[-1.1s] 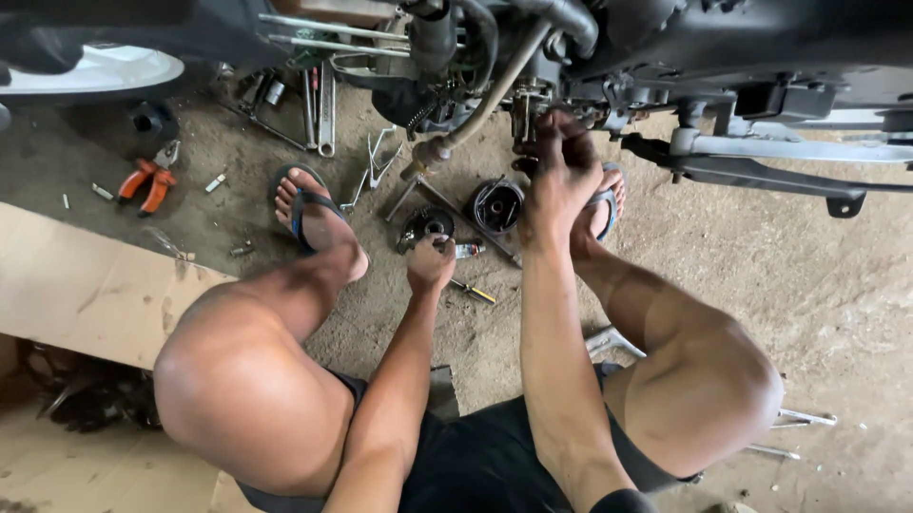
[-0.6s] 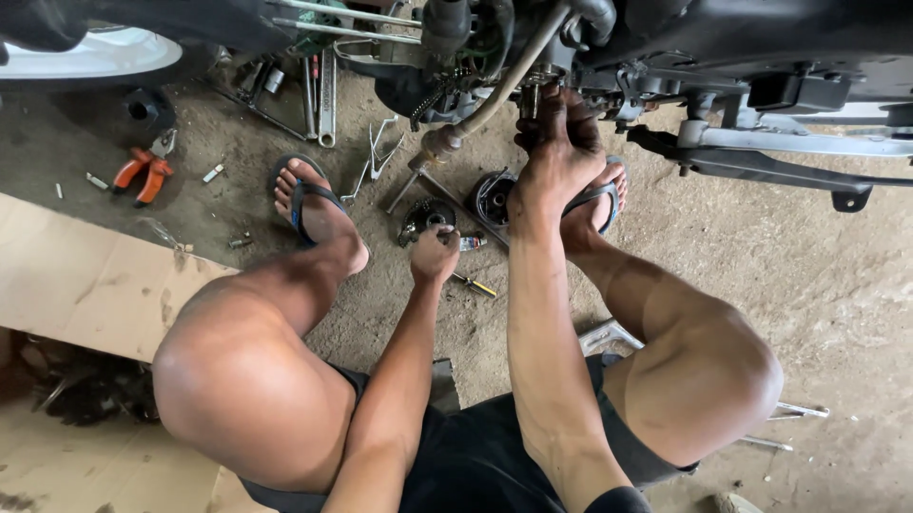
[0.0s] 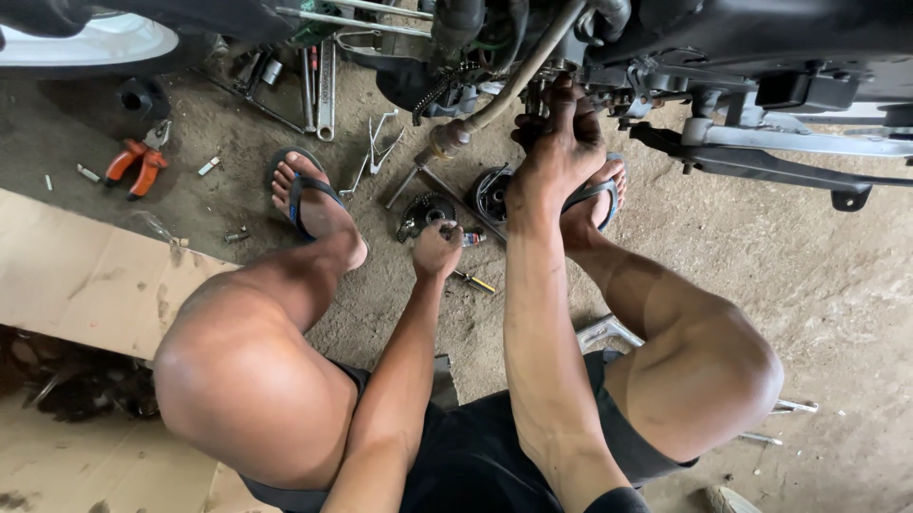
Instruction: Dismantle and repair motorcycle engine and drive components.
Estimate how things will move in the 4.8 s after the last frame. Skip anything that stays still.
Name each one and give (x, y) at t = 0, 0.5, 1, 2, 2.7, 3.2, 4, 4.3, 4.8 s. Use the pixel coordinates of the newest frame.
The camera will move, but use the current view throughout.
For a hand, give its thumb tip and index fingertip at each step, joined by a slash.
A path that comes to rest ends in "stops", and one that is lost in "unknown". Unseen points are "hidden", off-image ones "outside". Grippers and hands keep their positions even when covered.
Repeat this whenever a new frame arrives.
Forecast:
right hand: (572, 88)/(556, 90) (580, 88)/(568, 92) (562, 93)/(561, 92) (557, 92)/(552, 90) (560, 89)/(549, 98) (576, 96)/(564, 106) (564, 94)/(567, 90) (560, 91)/(559, 88) (562, 88)/(552, 95)

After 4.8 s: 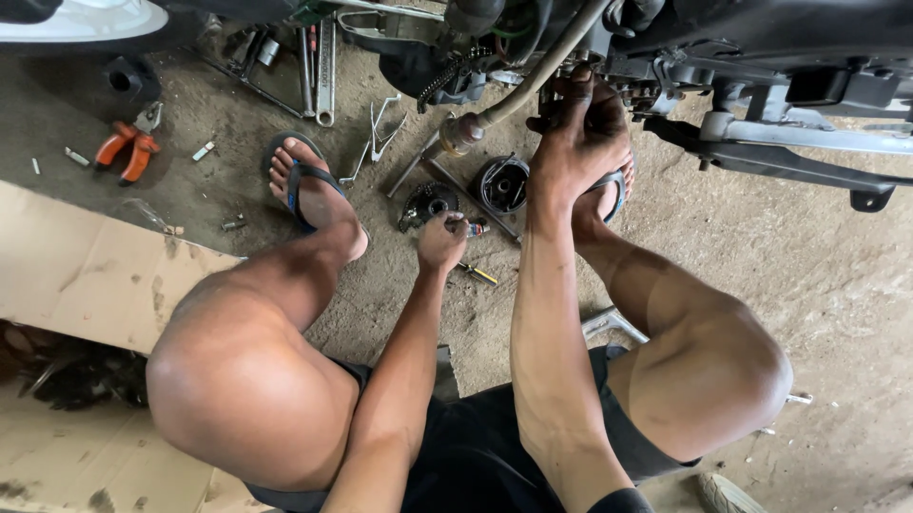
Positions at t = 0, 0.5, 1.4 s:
right hand: (582, 77)/(572, 84) (580, 85)/(594, 91) (593, 77)/(590, 86)

